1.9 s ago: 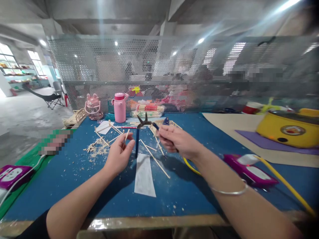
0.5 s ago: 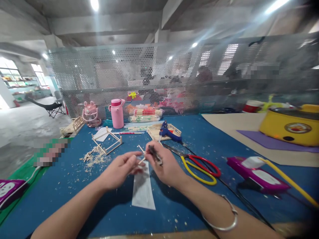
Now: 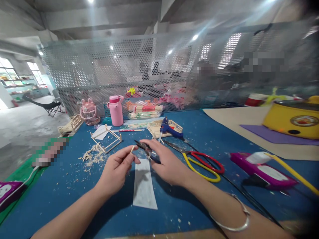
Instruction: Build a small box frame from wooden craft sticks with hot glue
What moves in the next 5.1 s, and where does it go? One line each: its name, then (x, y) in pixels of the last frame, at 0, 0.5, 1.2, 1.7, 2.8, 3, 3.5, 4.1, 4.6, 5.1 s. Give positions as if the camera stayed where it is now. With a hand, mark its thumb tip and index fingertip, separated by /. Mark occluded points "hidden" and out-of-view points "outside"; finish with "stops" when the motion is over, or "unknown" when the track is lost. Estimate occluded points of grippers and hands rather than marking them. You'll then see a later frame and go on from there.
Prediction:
blue-handled cutting pliers: (144, 147) (141, 150) (141, 154) (142, 156) (140, 155) (140, 155) (140, 157) (140, 156) (146, 146) (161, 154)
thin wooden stick: (132, 151) (133, 155) (134, 157) hidden hidden hidden hidden hidden (131, 150) (131, 174)
left hand: (136, 153)/(140, 148) (135, 155)/(140, 153) (135, 159)/(144, 158) (136, 162)/(145, 160) (136, 159)/(139, 156) (136, 159)/(140, 156) (137, 160)/(141, 159) (137, 160)/(140, 158) (134, 154)/(135, 148) (129, 146)/(128, 149)
right hand: (153, 161)/(139, 143) (154, 163)/(140, 140) (154, 165)/(138, 141) (154, 164)/(140, 146) (153, 168)/(137, 139) (152, 168)/(137, 140) (152, 166)/(139, 147) (151, 166)/(139, 150) (154, 160)/(143, 155) (166, 163)/(163, 149)

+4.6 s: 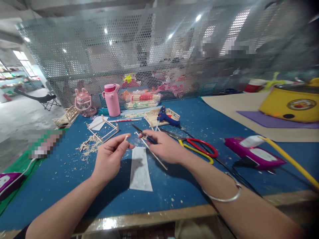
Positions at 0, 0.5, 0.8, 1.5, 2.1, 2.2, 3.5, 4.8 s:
blue-handled cutting pliers: (142, 133) (158, 141) (163, 141) stops
thin wooden stick: (127, 138) (127, 160) (143, 165) (145, 139) (136, 145) (151, 141) (136, 147) (149, 130)
left hand: (130, 141)/(131, 136) (125, 134)/(124, 137) (127, 136)/(126, 138) (138, 166)/(137, 138) (138, 166)/(135, 137) (138, 167)/(135, 138) (138, 166)/(136, 138) (140, 161)/(138, 144)
right hand: (151, 146)/(139, 142) (162, 150)/(160, 137) (136, 152)/(125, 144) (139, 153)/(139, 157) (137, 152)/(139, 155) (140, 153)/(140, 156) (136, 156)/(138, 158) (137, 141)/(138, 144)

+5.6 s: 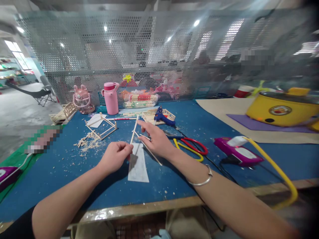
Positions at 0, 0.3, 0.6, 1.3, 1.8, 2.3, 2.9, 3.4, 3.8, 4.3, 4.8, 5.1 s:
thin wooden stick: (134, 133) (142, 135) (141, 134) (137, 138) (137, 140) (137, 152) (144, 131) (142, 137) (147, 128) (146, 128) (154, 119) (149, 124)
wooden stick box frame: (102, 126) (102, 126) (102, 126) (102, 126) (102, 126) (102, 126) (102, 126) (102, 126) (102, 126) (102, 127) (114, 144) (117, 146)
left hand: (135, 145)/(131, 159) (139, 151)/(138, 156) (136, 159)/(137, 147) (136, 161)/(137, 154) (135, 161)/(137, 155) (136, 161)/(138, 155) (137, 150)/(137, 154) (136, 161)/(138, 147) (135, 155)/(135, 141) (102, 132)/(102, 134) (136, 151)/(135, 147) (103, 158)/(96, 151)
right hand: (137, 137)/(133, 128) (140, 132)/(135, 132) (137, 140)/(138, 144) (136, 152)/(139, 155) (136, 152)/(139, 154) (138, 152)/(140, 155) (134, 145)/(134, 148) (137, 147)/(137, 150) (139, 138)/(139, 143) (136, 140)/(137, 145) (143, 126)/(143, 130) (139, 136)/(137, 140)

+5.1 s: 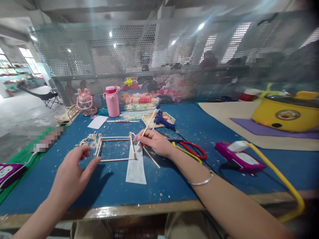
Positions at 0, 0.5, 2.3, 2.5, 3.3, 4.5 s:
thin wooden stick: (147, 127) (160, 117) (123, 146) (125, 147) (123, 137) (126, 144)
wooden stick box frame: (116, 147) (123, 136) (120, 139) (122, 138) (122, 137) (120, 146)
left hand: (101, 158)/(96, 151) (111, 142)/(106, 150) (110, 149)/(110, 150) (110, 148)/(110, 150) (107, 136)/(103, 144) (109, 141)/(103, 150)
right hand: (136, 138)/(136, 141) (146, 127)/(142, 130) (133, 145)/(132, 141) (140, 149)/(136, 131) (145, 143)/(138, 125) (143, 143)/(134, 140)

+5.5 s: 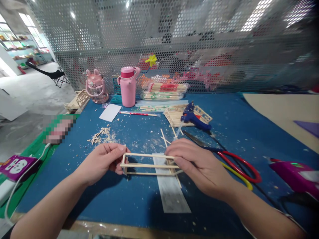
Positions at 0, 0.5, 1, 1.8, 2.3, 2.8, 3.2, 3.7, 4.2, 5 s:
thin wooden stick: (151, 156) (152, 155) (162, 137) (177, 126) (167, 130) (159, 145) (149, 146) (148, 145) (148, 144) (156, 145)
wooden stick box frame: (149, 165) (149, 164) (150, 161) (139, 153) (147, 161) (149, 158) (149, 158) (147, 157) (147, 157) (152, 157)
left hand: (128, 146)/(130, 157) (121, 143)/(120, 136) (149, 152)/(155, 157) (159, 148)/(152, 154) (160, 142)/(157, 149) (148, 132)/(153, 130) (116, 137)/(122, 134) (124, 149)/(124, 144) (121, 146)/(119, 141) (130, 158)/(137, 153)
right hand: (175, 157)/(168, 162) (175, 156)/(170, 164) (192, 145)/(174, 149) (198, 135)/(183, 140) (187, 138)/(172, 139) (180, 148)/(172, 155) (176, 151)/(175, 161) (172, 155)/(168, 161) (171, 154)/(167, 161) (181, 170)/(177, 147)

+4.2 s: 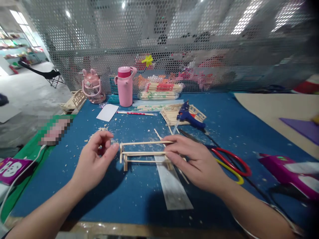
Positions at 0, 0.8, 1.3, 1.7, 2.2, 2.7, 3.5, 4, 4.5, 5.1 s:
thin wooden stick: (146, 143) (154, 143) (153, 144) (154, 143) (146, 142) (144, 162) (146, 166) (148, 166) (146, 162) (143, 167)
wooden stick box frame: (145, 155) (149, 155) (149, 156) (148, 155) (146, 154) (141, 148) (144, 150) (142, 150) (139, 148) (137, 149)
left hand: (119, 145)/(117, 140) (128, 157)/(135, 151) (127, 156)/(134, 151) (130, 157)/(131, 143) (126, 156)/(123, 143) (124, 171)/(118, 158) (123, 170)/(120, 159) (130, 174)/(124, 166) (126, 171)/(121, 165) (123, 171)/(119, 167)
right hand: (168, 151)/(165, 158) (178, 166)/(173, 145) (174, 165)/(175, 157) (181, 154)/(176, 160) (179, 152)/(174, 156) (170, 162)/(166, 166) (176, 165)/(173, 169) (174, 161)/(171, 161) (169, 163)/(174, 150) (165, 165)/(169, 156)

